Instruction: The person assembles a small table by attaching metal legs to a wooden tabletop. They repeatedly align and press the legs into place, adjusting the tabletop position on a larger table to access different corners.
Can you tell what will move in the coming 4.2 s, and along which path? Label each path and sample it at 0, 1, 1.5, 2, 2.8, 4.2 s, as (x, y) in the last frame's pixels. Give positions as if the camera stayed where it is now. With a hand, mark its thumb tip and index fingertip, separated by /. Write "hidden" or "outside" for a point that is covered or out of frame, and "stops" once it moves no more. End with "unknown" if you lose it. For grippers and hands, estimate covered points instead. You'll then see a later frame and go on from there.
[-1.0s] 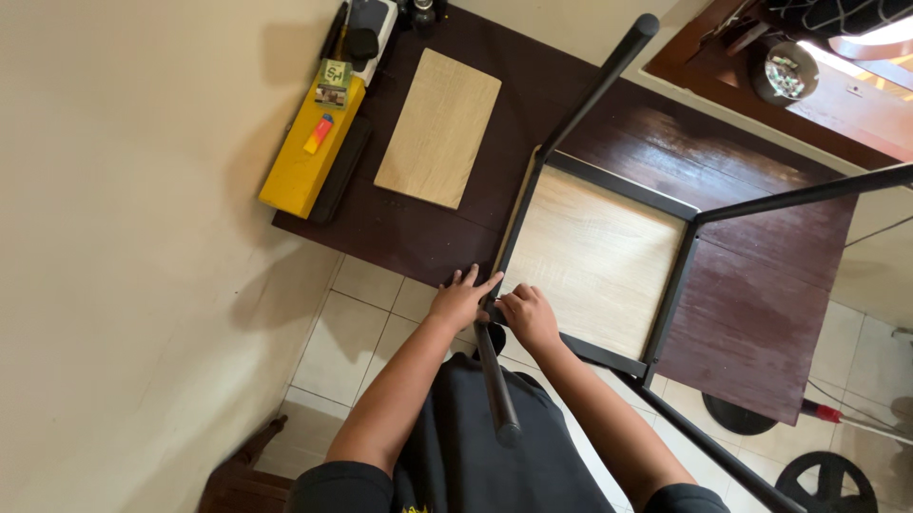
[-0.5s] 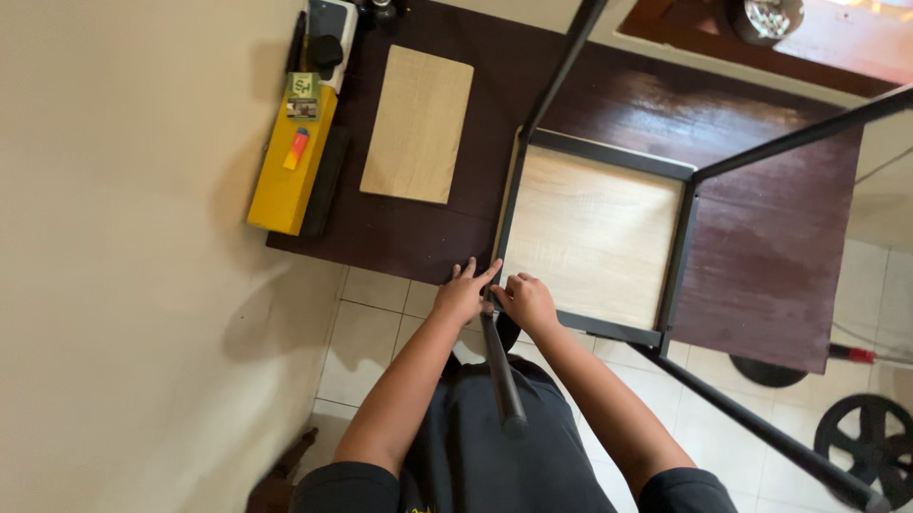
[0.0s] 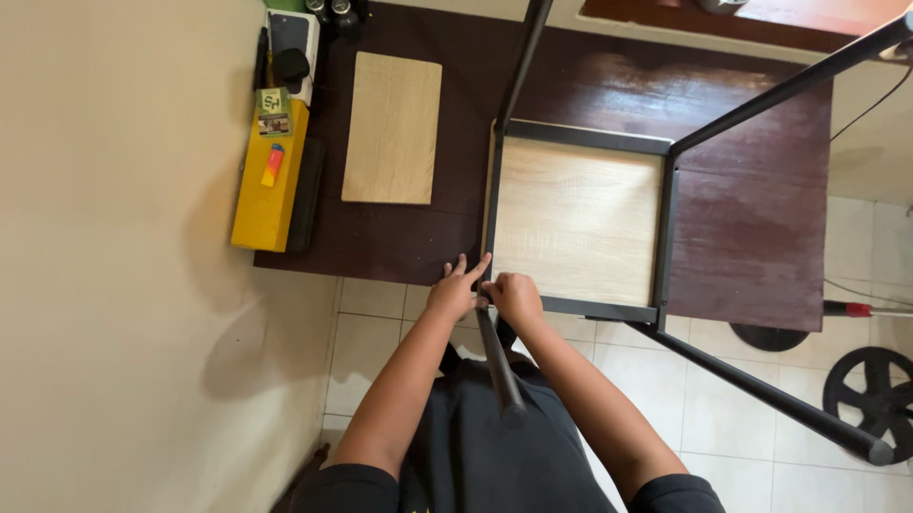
left hand: (488, 305)/(489, 254) (494, 304)/(481, 263) (495, 306)/(486, 279) stops
right hand: (483, 283)/(497, 292) (506, 275)/(497, 277) (504, 276)/(496, 280) (502, 281)/(505, 280) (494, 282)/(503, 271) (499, 273)/(511, 280)

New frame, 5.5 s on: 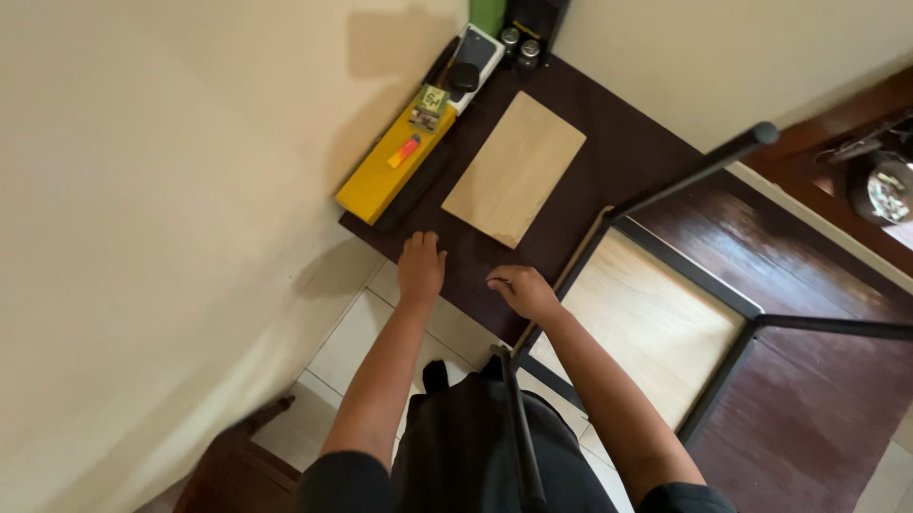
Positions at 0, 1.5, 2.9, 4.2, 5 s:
small metal hex key: (498, 279) (610, 222) hidden (595, 219) hidden
left hand: (444, 255)/(436, 240) (573, 210)/(569, 215) (578, 250)/(591, 221) (574, 249)/(582, 225) (568, 250)/(580, 232)
right hand: (491, 284)/(490, 280) (606, 222)/(606, 217) (608, 220)/(603, 219) (596, 229)/(591, 217) (592, 202)/(600, 214)

